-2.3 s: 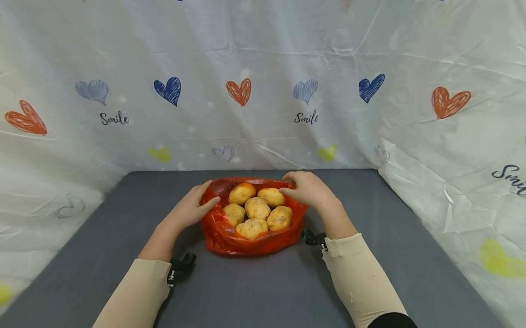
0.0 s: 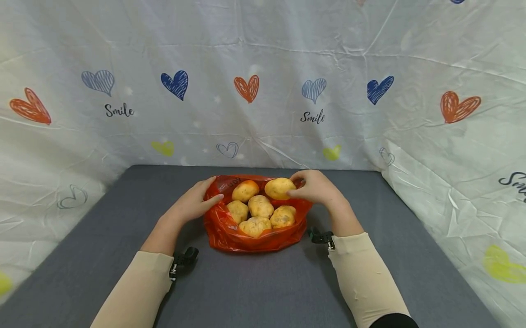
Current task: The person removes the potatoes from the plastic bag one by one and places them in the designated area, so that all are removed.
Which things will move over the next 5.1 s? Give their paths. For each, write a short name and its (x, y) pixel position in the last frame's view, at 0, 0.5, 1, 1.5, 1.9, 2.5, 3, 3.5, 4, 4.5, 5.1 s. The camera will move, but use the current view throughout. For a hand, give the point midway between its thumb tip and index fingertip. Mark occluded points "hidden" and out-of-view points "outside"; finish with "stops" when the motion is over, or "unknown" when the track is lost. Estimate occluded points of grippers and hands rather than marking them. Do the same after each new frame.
yellow potato: (279, 189) (289, 182) (308, 175) (322, 173) (324, 175) (324, 181) (322, 188) stops
right hand: (286, 189) (298, 182) (317, 174) (330, 173) (333, 175) (332, 181) (329, 187) (327, 189) (327, 191) (326, 188) (315, 176)

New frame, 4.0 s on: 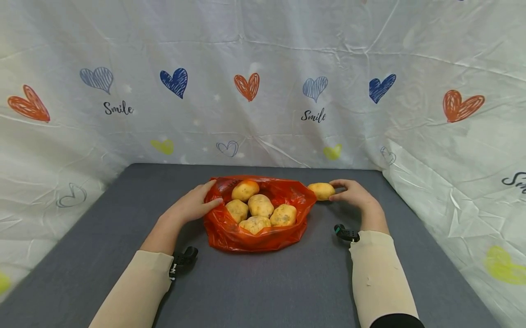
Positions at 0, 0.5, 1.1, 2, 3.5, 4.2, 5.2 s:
yellow potato: (284, 216) (284, 216) (284, 216) (284, 216) (283, 214) (286, 208) (306, 182)
right hand: (327, 191) (327, 188) (316, 175) (287, 202) (288, 210) (292, 200) (315, 179)

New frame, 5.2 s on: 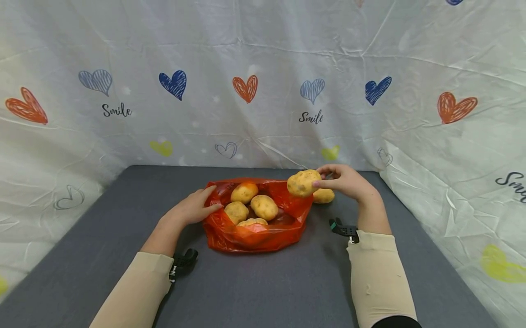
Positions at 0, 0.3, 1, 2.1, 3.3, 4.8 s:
yellow potato: (304, 183) (312, 180) (328, 177) (348, 186) (349, 195) (348, 195)
right hand: (313, 180) (321, 177) (339, 176) (360, 185) (359, 194) (326, 165)

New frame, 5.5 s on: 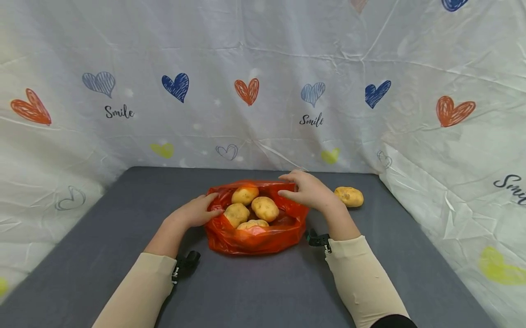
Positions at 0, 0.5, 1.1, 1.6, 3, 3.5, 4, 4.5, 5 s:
yellow potato: (265, 209) (263, 209) (263, 208) (264, 210) (304, 196) (326, 200) (335, 207) (331, 216) (328, 212)
right hand: (277, 187) (271, 211) (274, 217) (278, 216) (315, 199) (335, 200) (344, 207) (335, 216) (334, 212)

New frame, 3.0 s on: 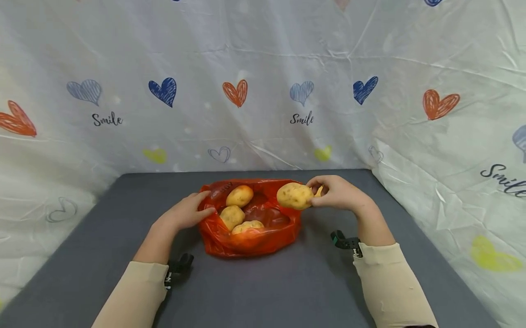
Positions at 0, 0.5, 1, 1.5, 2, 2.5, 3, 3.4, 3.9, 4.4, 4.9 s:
yellow potato: (294, 196) (316, 199) (326, 205) (321, 214) stops
right hand: (307, 197) (327, 198) (337, 204) (328, 213) (327, 210) (325, 192) (284, 194) (263, 215) (254, 231) (255, 235) (261, 228)

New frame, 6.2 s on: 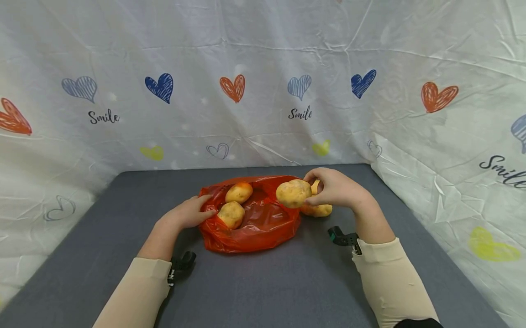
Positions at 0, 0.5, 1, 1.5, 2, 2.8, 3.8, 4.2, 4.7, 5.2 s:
yellow potato: (293, 193) (315, 188) (341, 190) (349, 203) stops
yellow potato: (231, 215) (231, 215) (231, 215) (231, 215) (231, 215) (231, 215) (239, 218) (242, 219) stops
right hand: (302, 195) (324, 190) (348, 192) (357, 205) (353, 205) (339, 186) (254, 220) (247, 222) (251, 225) (253, 221)

